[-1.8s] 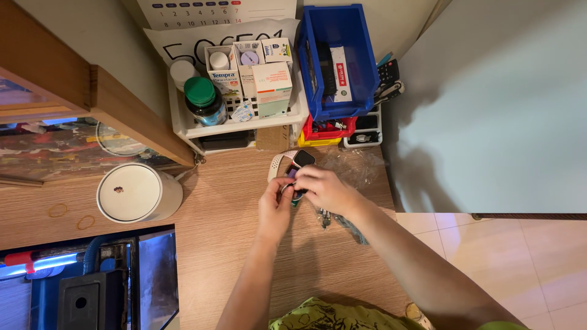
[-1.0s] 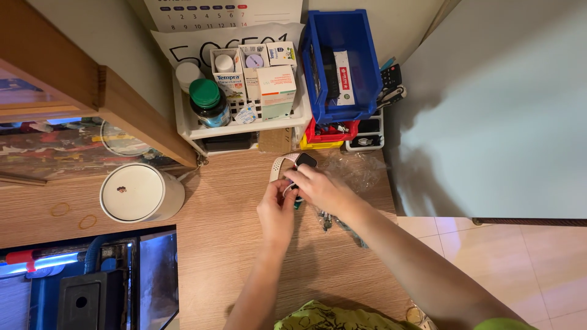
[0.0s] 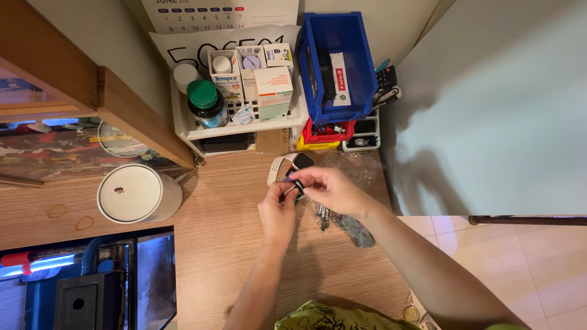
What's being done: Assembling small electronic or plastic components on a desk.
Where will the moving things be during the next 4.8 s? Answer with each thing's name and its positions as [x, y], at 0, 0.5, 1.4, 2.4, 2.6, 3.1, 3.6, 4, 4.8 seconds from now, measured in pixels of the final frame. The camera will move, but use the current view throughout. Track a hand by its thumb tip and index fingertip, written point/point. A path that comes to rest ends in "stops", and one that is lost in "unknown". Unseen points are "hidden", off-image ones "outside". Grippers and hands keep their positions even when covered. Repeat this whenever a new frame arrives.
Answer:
left hand: [295, 189]/[292, 187] [295, 190]/[294, 184] [296, 189]/[291, 183] [295, 190]/[293, 187] [293, 190]/[291, 189] [293, 187]/[290, 179] [292, 187]/[290, 186] [296, 198]/[298, 197] [293, 187]/[291, 182]
right hand: [304, 194]/[291, 178] [312, 200]/[310, 199] [308, 196]/[294, 184] [296, 179]/[298, 167] [299, 185]/[297, 181] [304, 196]/[296, 181] [296, 186]/[301, 181] [297, 183]/[301, 179] [308, 191]/[301, 181]

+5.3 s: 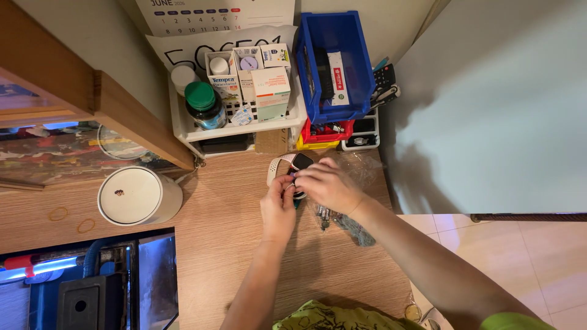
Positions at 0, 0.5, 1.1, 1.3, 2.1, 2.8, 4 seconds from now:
left hand: [291, 186]/[290, 179] [299, 191]/[297, 190] [291, 195]/[286, 182] [294, 199]/[288, 185] [294, 198]/[290, 187] [300, 200]/[298, 192] [300, 198]/[295, 176]
right hand: [304, 191]/[299, 186] [300, 178]/[298, 174] [304, 188]/[299, 181] [301, 186]/[296, 178] [304, 187]/[306, 176] stops

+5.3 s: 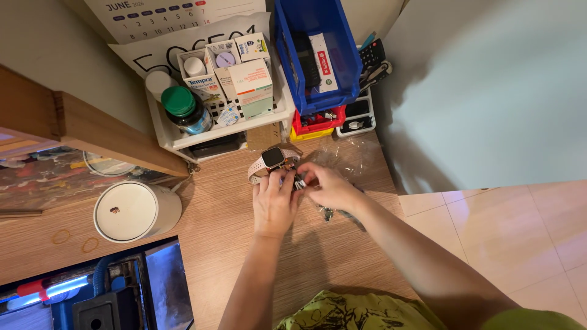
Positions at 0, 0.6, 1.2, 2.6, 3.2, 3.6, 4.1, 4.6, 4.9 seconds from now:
smartwatch with pink band: [272, 158] [264, 170] [268, 169] hidden hidden hidden hidden hidden hidden
coiled white cable with black tie: [299, 182] [301, 181] [297, 177] [298, 172] [302, 174] [302, 172] [300, 171] [300, 175] [301, 170]
left hand: [301, 191]/[293, 171] [308, 201]/[288, 182] [297, 186]/[280, 169] [296, 185]/[282, 170] [296, 184]/[288, 164] [296, 183]/[291, 170] stops
right hand: [302, 192]/[298, 174] [306, 181]/[296, 168] [305, 178]/[292, 170] [306, 180]/[296, 167] [305, 180]/[299, 167] [306, 168]/[302, 165] [307, 169]/[299, 161] [298, 173]/[300, 167] [306, 167]/[301, 164]

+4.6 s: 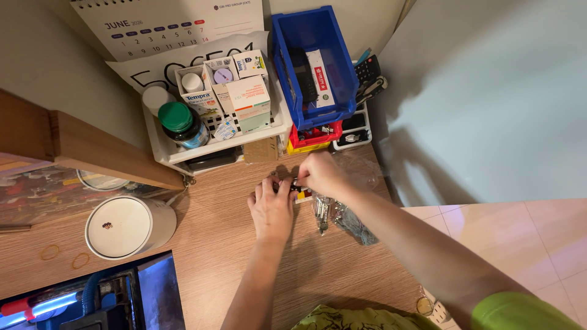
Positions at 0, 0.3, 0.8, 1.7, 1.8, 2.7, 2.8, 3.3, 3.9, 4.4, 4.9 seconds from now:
multicolored toy-brick watch stand: [300, 192] [300, 190] [300, 191] [298, 193] [299, 192] [295, 194] [297, 194] [294, 196] [296, 197] [291, 197] [286, 203]
coiled white cable with black tie: [298, 186] [299, 181] [296, 182] [295, 186] [297, 187] [294, 188] [296, 185] [290, 188] [292, 190] [295, 187] [285, 192]
left hand: [294, 193]/[289, 179] [292, 193]/[289, 182] [292, 191]/[286, 176] [292, 191]/[283, 184] [293, 192]/[284, 184] [301, 207]/[285, 188] [301, 207]/[285, 187] [301, 207]/[279, 177] [302, 207]/[279, 175] [268, 196]/[253, 176] [271, 218]/[256, 196]
right hand: [297, 183]/[298, 178] [304, 178]/[299, 175] [305, 182]/[302, 178] [301, 185]/[297, 183] [302, 184]/[301, 183] [304, 187]/[296, 188] [308, 187]/[296, 176] [295, 191]/[291, 188] [298, 184]/[298, 183] [319, 173]/[315, 168] [284, 213]/[271, 186]

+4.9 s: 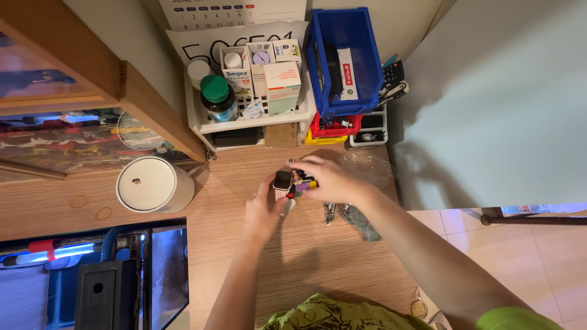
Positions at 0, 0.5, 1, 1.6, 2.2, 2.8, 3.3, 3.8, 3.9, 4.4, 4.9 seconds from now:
smartwatch with pink band: [283, 181] [281, 182] [278, 170] [259, 161] [221, 161] [220, 163] [234, 162] stops
multicolored toy-brick watch stand: [302, 184] [301, 180] [304, 172] [283, 165] [241, 158] [245, 159] [259, 159] stops
coiled white cable with black tie: [303, 175] [303, 173] [311, 161] [293, 157] [245, 150] [251, 150] [263, 150] stops
clear plastic bag of small metal parts: [353, 179] [353, 179] [353, 179] [353, 179] [353, 179] [353, 179] [352, 177] [353, 191] [354, 205] [303, 246] [339, 211]
gray and purple cloth: [362, 224] [362, 224] [362, 224] [362, 224] [362, 224] [362, 224] [362, 224] [362, 224] [362, 224] [372, 171] [381, 171]
left hand: [286, 198]/[274, 175] [287, 194]/[269, 176] [217, 184]/[183, 165] [193, 171]/[153, 155] [218, 172]/[212, 164] [222, 173]/[207, 152] [263, 188]/[270, 166] [337, 229]/[326, 179] [324, 221]/[333, 178] [283, 228]/[281, 221] [331, 202]/[327, 193]
right hand: [300, 193]/[291, 166] [304, 198]/[303, 164] [308, 191]/[305, 152] [284, 183]/[285, 149] [245, 172]/[241, 142] [260, 169]/[252, 141] [365, 156]/[364, 152] [347, 201]/[342, 194] [329, 221]/[324, 213] [361, 189]/[361, 167] [380, 185]/[382, 167]

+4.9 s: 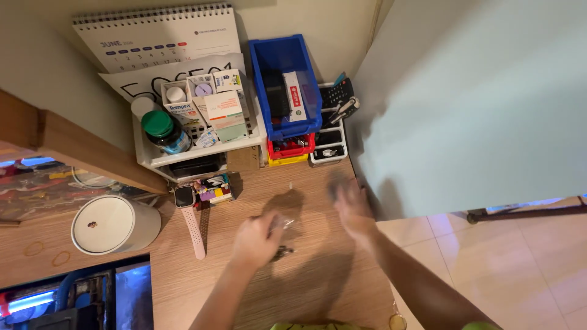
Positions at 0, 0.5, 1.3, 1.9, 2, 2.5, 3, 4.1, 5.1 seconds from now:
clear plastic bag of small metal parts: [283, 234] [299, 205] [300, 212] [293, 221] [290, 223] [250, 259] [278, 222] [277, 193] [277, 193]
gray and purple cloth: [338, 187] [343, 180] [339, 186] [335, 191] [325, 202] [253, 220] [286, 218] [355, 208] [264, 243]
left hand: [281, 224]/[279, 216] [298, 197]/[285, 168] [279, 136]/[266, 110] [299, 228]/[294, 197] [275, 229]/[280, 215] [236, 243]/[236, 242] [274, 203]/[270, 204] [288, 287]/[284, 259] [187, 246]/[160, 220]
right hand: [337, 201]/[338, 183] [348, 177]/[347, 163] [321, 106]/[321, 103] [338, 176]/[336, 166] [335, 194]/[330, 177] [244, 238]/[245, 231] [280, 239]/[274, 230] [339, 225]/[345, 205] [255, 264]/[242, 250]

